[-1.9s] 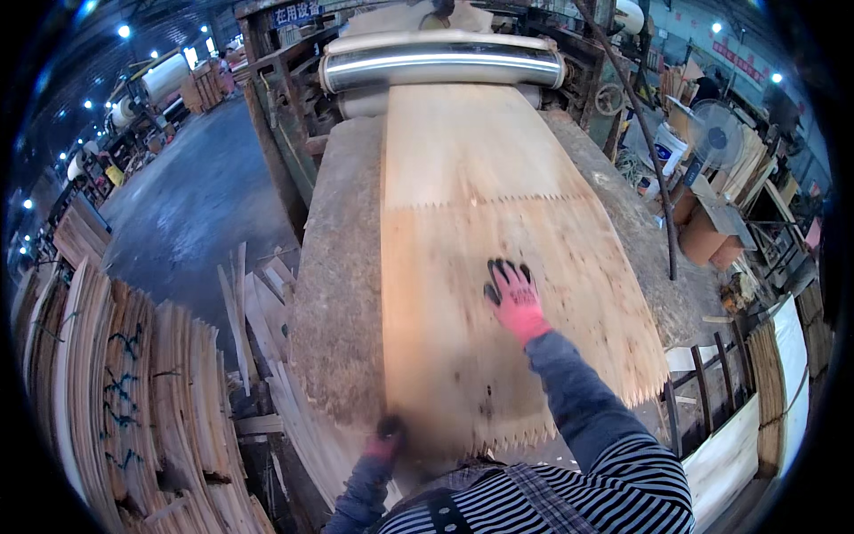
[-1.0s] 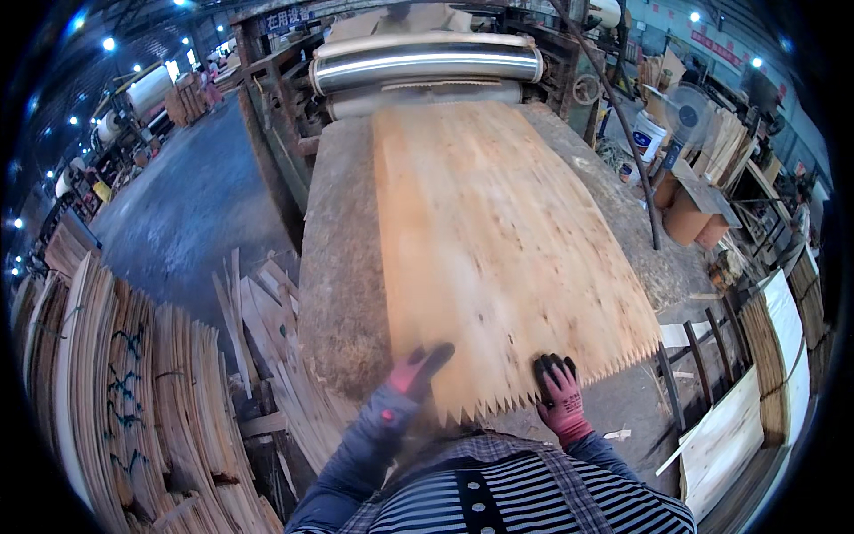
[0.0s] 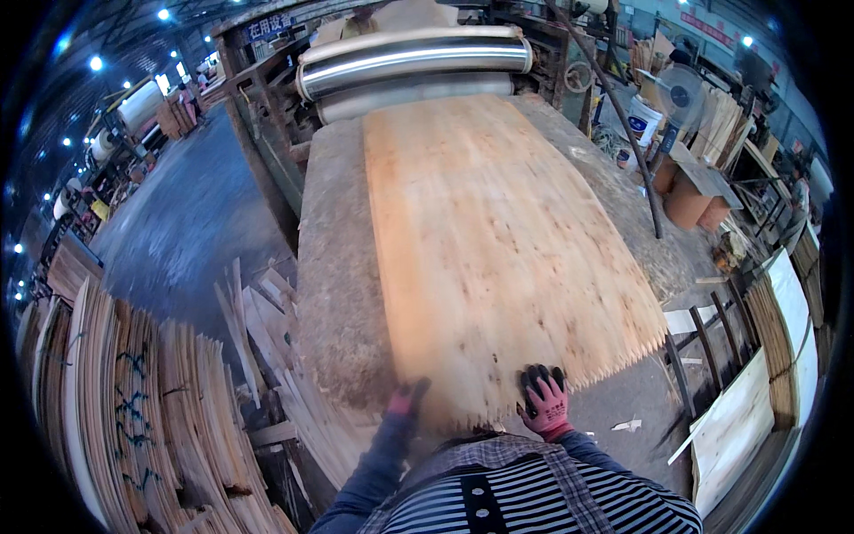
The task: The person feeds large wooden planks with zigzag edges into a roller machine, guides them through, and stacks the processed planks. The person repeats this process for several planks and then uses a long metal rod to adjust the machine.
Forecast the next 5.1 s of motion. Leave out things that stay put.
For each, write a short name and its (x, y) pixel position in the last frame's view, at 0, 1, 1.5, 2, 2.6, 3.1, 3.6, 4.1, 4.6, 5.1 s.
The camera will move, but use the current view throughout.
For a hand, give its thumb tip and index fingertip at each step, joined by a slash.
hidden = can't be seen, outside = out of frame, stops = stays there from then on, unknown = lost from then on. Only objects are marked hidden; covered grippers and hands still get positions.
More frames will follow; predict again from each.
left hand: (420, 384)/(420, 380) (420, 386)/(422, 385) (414, 379)/(410, 374) (413, 366)/(413, 364) (410, 365)/(404, 364) (415, 363)/(406, 366) (411, 368)/(402, 367) stops
right hand: (520, 409)/(529, 389) (522, 418)/(525, 396) (519, 404)/(518, 383) stops

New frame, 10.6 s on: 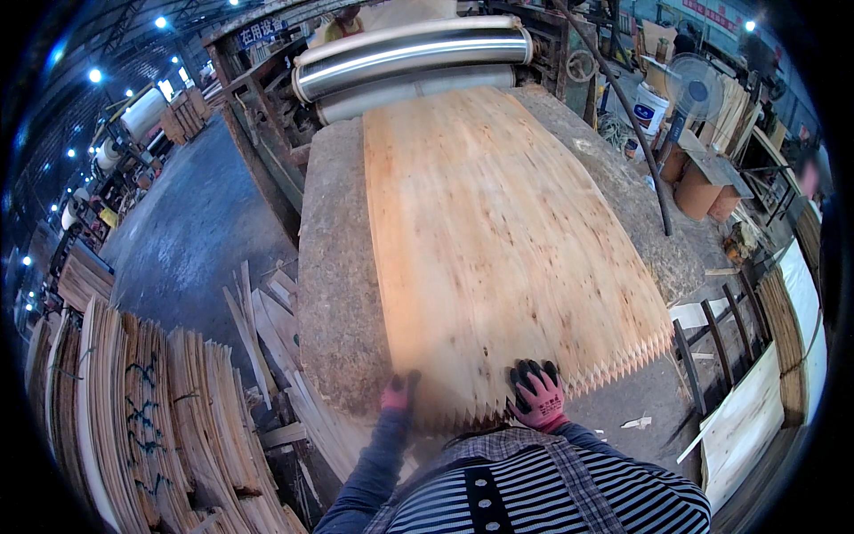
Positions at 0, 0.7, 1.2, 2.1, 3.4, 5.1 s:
left hand: (410, 375)/(401, 375) (411, 375)/(402, 374) (411, 375)/(398, 373) (407, 377)/(400, 375) (442, 383)/(441, 370) (434, 379)/(435, 370)

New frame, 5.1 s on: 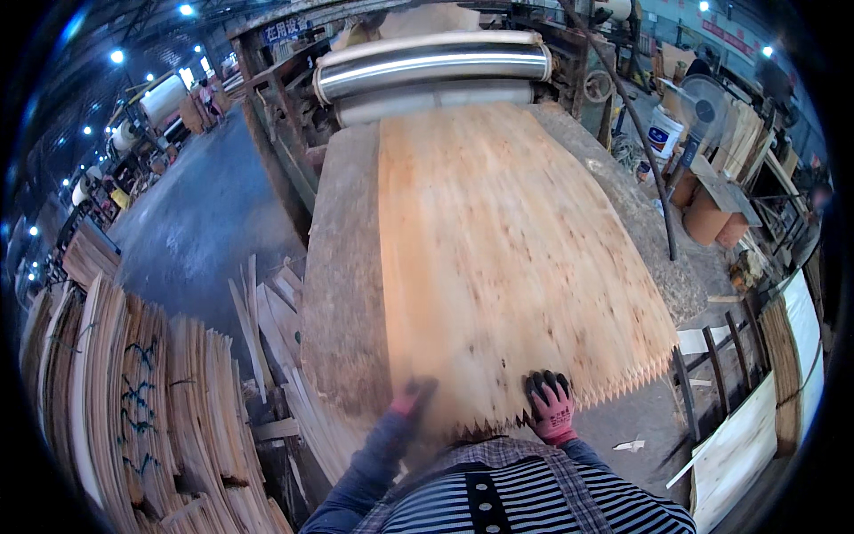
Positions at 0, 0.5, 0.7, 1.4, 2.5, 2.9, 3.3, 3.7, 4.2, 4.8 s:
orange-tan speckled veneer sheet with zigzag edges: (502, 243) (497, 253) (518, 273) (614, 310) hidden hidden hidden hidden hidden hidden
left hand: (432, 385)/(433, 377) (431, 409)/(415, 386) (431, 401)/(411, 377) (571, 490)/(575, 472) unknown
right hand: (530, 415)/(533, 394) (529, 413)/(534, 390) (526, 412)/(531, 391) outside unknown

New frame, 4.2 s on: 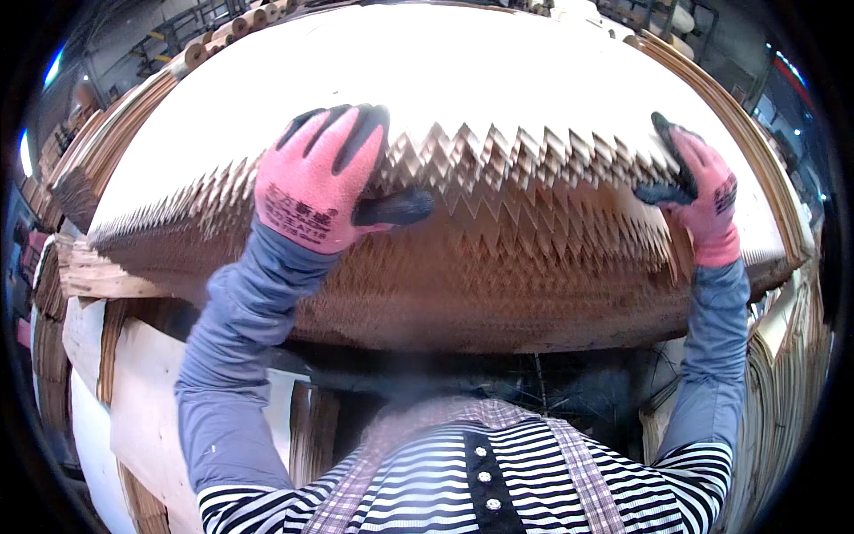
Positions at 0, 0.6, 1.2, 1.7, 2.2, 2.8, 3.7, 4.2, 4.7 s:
bundle of pale veneer sheets with zigzag edges: (447, 67) (447, 67) (447, 67) (447, 67) (475, 5) (530, 84) (456, 303) (449, 334) (469, 313)
left hand: (378, 215)/(374, 123) (342, 151)/(365, 91) (375, 186)/(388, 145) (391, 205)/(404, 147) (399, 117)/(401, 23) (375, 175)/(395, 136) (178, 388)/(140, 376) (230, 406)/(217, 388) (305, 464)/(291, 453)
right hand: (651, 199)/(673, 126) (649, 180)/(677, 119) (629, 214)/(626, 169) (646, 215)/(666, 172) (695, 47)/(701, 28) (664, 195)/(655, 162) (679, 388)/(675, 364) (694, 447)/(672, 433) (629, 449)/(627, 444)

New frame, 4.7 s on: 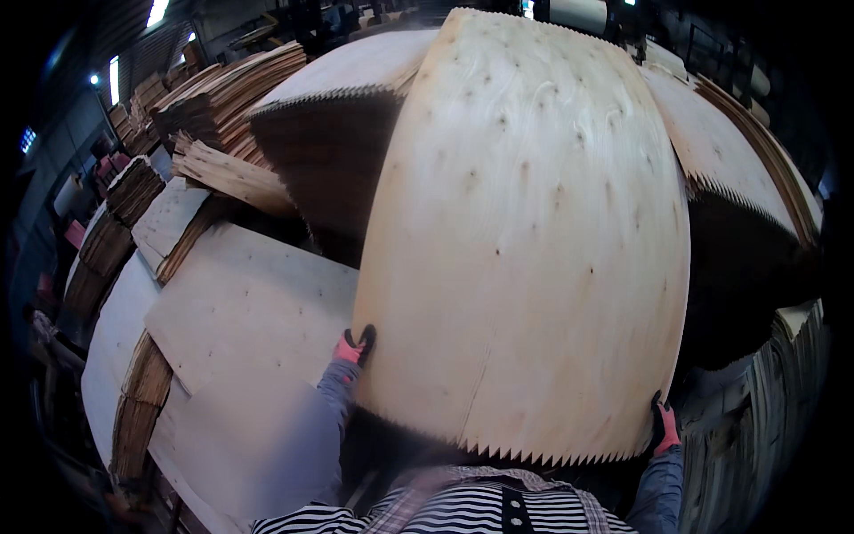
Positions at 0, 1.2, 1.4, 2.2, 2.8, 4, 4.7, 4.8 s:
bundle of pale veneer sheets with zigzag edges: (534, 220) (515, 222) (515, 247) hidden hidden hidden hidden hidden
left hand: (361, 340)/(352, 327) (363, 252)/(361, 265) (356, 297)/(351, 301) unknown
right hand: (656, 402)/(653, 400) (690, 286)/(666, 288) (698, 297)/(672, 294) outside unknown

